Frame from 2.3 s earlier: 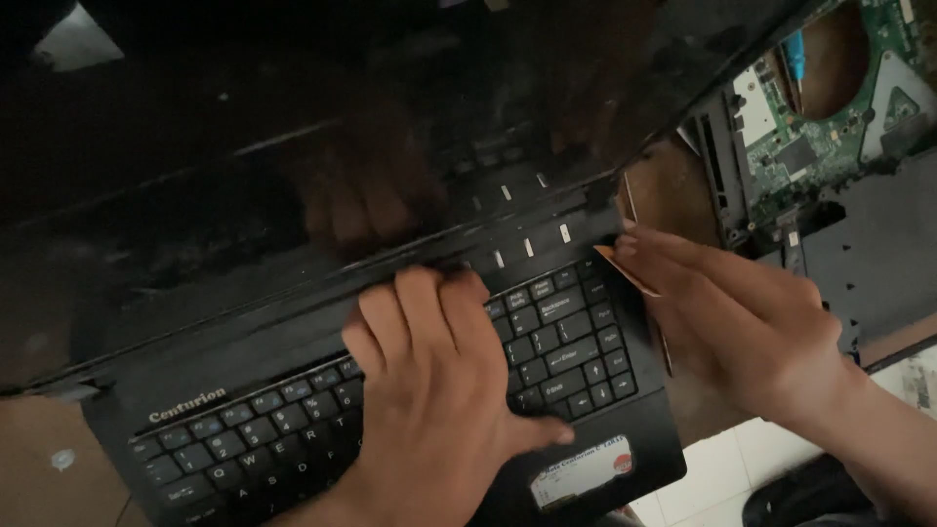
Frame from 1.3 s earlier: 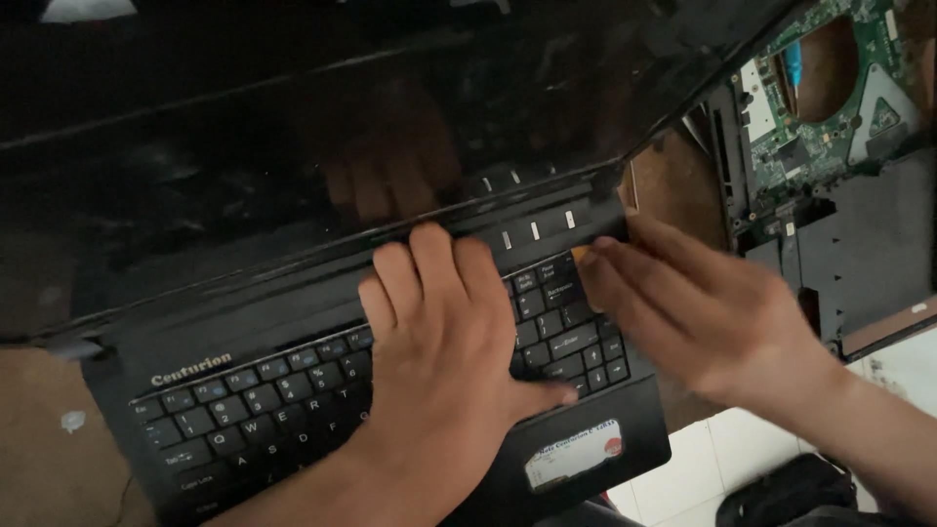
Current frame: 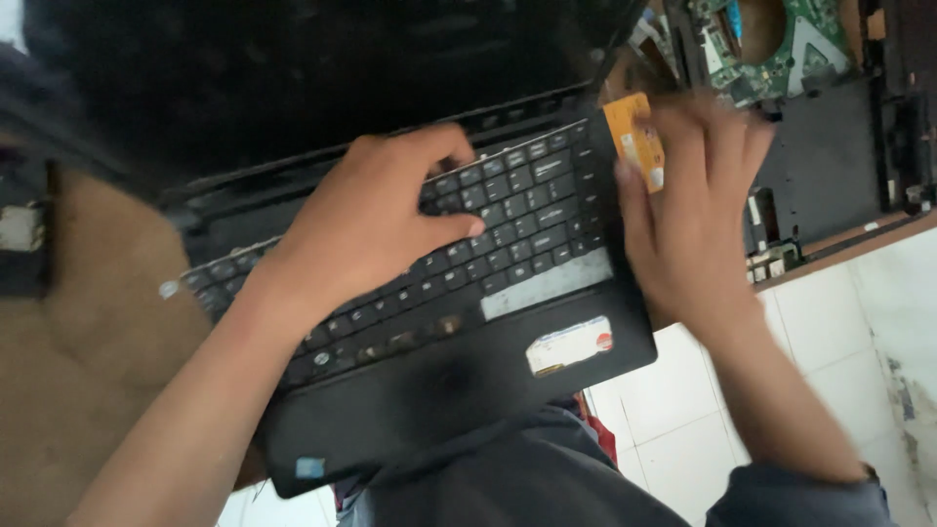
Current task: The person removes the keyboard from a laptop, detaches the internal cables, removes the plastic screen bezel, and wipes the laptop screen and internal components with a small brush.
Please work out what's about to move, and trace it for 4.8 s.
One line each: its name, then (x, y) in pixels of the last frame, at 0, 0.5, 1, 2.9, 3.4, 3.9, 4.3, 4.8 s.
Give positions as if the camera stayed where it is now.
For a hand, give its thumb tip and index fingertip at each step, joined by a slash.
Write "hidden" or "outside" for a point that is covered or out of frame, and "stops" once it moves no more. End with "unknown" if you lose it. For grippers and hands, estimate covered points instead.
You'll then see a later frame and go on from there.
black laptop keyboard with silver back: (417, 249) (430, 220) (426, 177) (595, 142) (656, 114) (695, 97) (652, 130) (638, 127)
orange plastic card: (635, 141) (618, 111) stops
small black plastic piece: hidden hidden hidden hidden (66, 303) (75, 316) (85, 330) (85, 330)
left hand: (477, 228)/(474, 168) (478, 219)/(463, 139) (342, 305)/(321, 147) (205, 80)/(204, 80) (106, 287)/(65, 304) (226, 300)/(219, 296) (438, 282)/(426, 269) (452, 277)/(444, 261)
right hand: (633, 156)/(642, 124) (599, 133)/(599, 94) (599, 97)/(578, 82) outside unknown

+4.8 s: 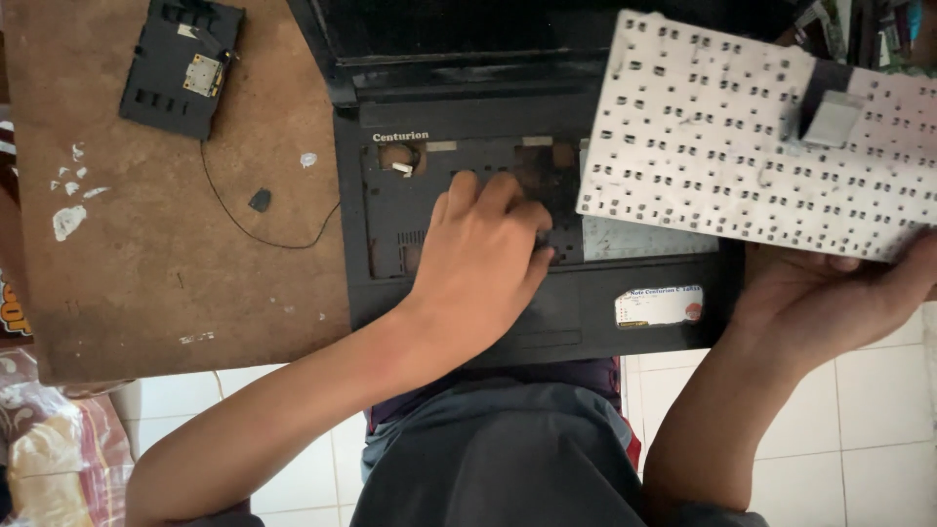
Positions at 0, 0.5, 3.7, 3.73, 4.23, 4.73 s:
black laptop keyboard with silver back: (776, 139) (772, 139) outside outside outside outside
left hand: (543, 249)/(539, 232) (545, 239)/(544, 247) (320, 32)/outside (320, 34)/outside (326, 26)/outside (336, 35)/outside

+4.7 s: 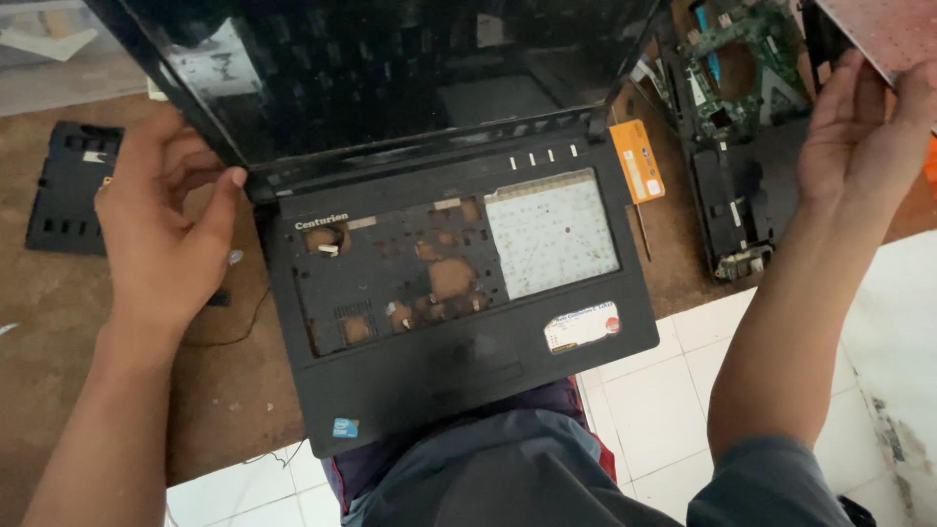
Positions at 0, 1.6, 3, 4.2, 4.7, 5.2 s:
black Centurion laptop: (439, 187) (446, 186) (463, 172) (463, 171) (436, 171) (441, 167)
black plastic screen bezel: (432, 146) (432, 146) (432, 146) (423, 134) (423, 128) (444, 124)
left hand: (233, 168)/(199, 109) (233, 186)/(180, 120) (253, 182)/(220, 158) (220, 170)/(200, 142) (224, 160)/(198, 137) (228, 157)/(198, 135)
right hand: (917, 76)/(893, 57) (689, 154)/(663, 131) (569, 109)/(613, 81) (576, 109)/(619, 102) (440, 176)/(419, 136) (323, 160)/(306, 154)

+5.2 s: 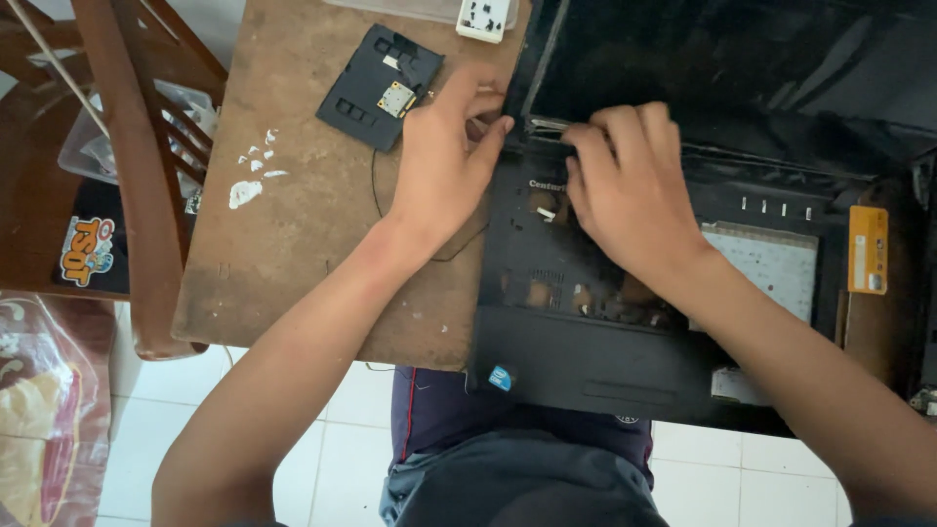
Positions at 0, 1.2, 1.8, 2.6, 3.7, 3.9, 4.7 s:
black Centurion laptop: (674, 198) (685, 200) (685, 200) (685, 200) (687, 194) (678, 189) (682, 180)
black plastic screen bezel: (688, 158) (712, 192) (677, 201) (685, 188) (693, 158) (683, 151) (683, 142)
left hand: (507, 117)/(503, 90) (519, 130)/(502, 110) (568, 211)/(564, 206) (566, 176)/(559, 178) (550, 128)/(539, 103) (535, 136)/(538, 98) (545, 107)/(545, 77)
right hand: (580, 150)/(574, 140) (622, 179)/(608, 173) (820, 199)/(851, 180) (844, 195)/(857, 176) (856, 206)/outside (840, 206)/(906, 160) (823, 174)/(891, 155)

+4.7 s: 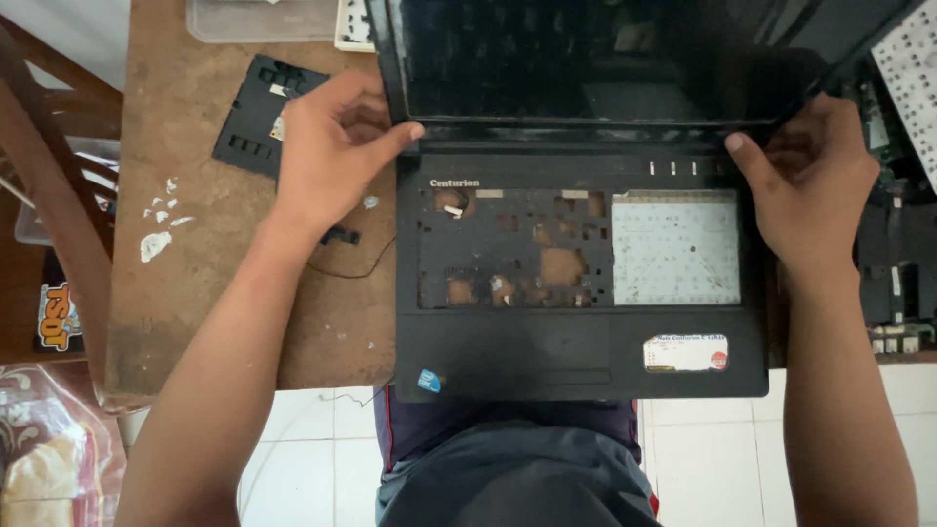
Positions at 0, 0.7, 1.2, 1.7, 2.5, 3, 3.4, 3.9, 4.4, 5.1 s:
small white brush: hidden hidden hidden hidden hidden hidden (804, 53) (439, 174) (732, 168) (587, 139)
left hand: (418, 130)/(408, 101) (404, 137)/(400, 102) (388, 121)/(394, 78) (397, 122)/(390, 71) (391, 124)/(394, 81) (390, 120)/(393, 82) (397, 121)/(397, 77) (405, 127)/(403, 90) (402, 126)/(400, 94) (401, 123)/(400, 84)
right hand: (733, 141)/(796, 111) (746, 134)/(806, 104) (890, 123)/(903, 103) (834, 141)/(833, 122) (832, 35)/(855, 1) unknown

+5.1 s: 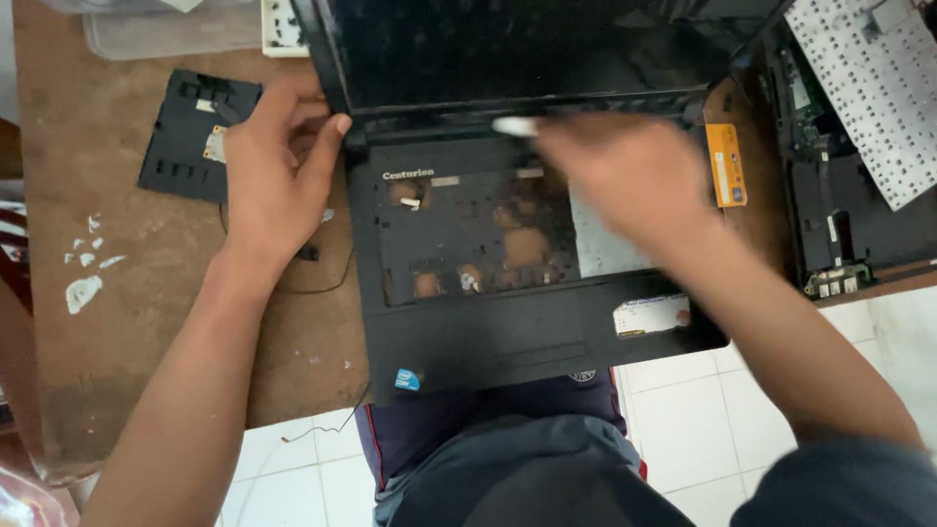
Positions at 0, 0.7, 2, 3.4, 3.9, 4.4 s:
small white brush: (527, 127) (379, 145) (617, 104) (736, 89) (401, 118) hidden
left hand: (342, 126)/(337, 87) (346, 129)/(343, 95) (351, 137)/(345, 99) (363, 140)/(359, 109) (354, 143)/(349, 98) (350, 145)/(343, 95)
right hand: (567, 149)/(538, 134) (440, 164)/(404, 139) (641, 120)/(626, 112) (750, 103)/(749, 90) (455, 88)/(440, 111) outside/(428, 15)

